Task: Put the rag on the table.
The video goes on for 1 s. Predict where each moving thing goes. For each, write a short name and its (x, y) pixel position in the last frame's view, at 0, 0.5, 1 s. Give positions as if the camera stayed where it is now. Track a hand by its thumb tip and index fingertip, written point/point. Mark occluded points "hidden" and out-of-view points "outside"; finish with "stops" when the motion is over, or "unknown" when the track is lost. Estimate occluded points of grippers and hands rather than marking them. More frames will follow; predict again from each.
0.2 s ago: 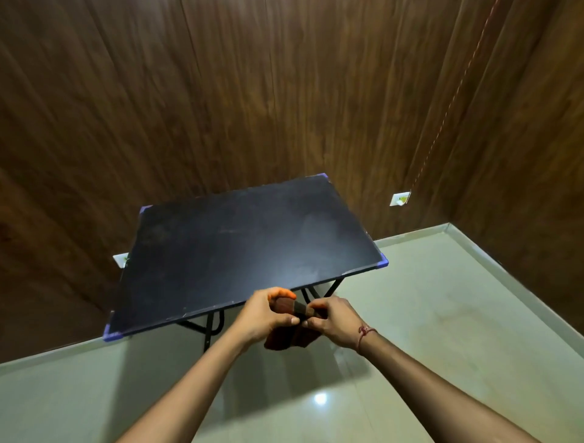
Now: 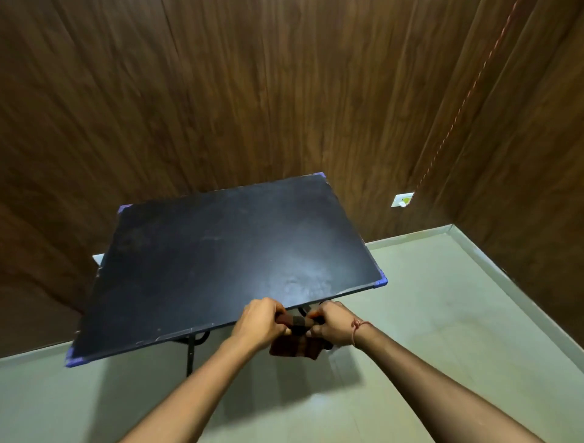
brown checked rag: (298, 339) (350, 272) (350, 271)
left hand: (287, 328)/(285, 319) (312, 306)/(304, 296) (312, 305)/(304, 292)
right hand: (310, 332)/(311, 333) (369, 294)/(349, 279) (351, 292)/(343, 281)

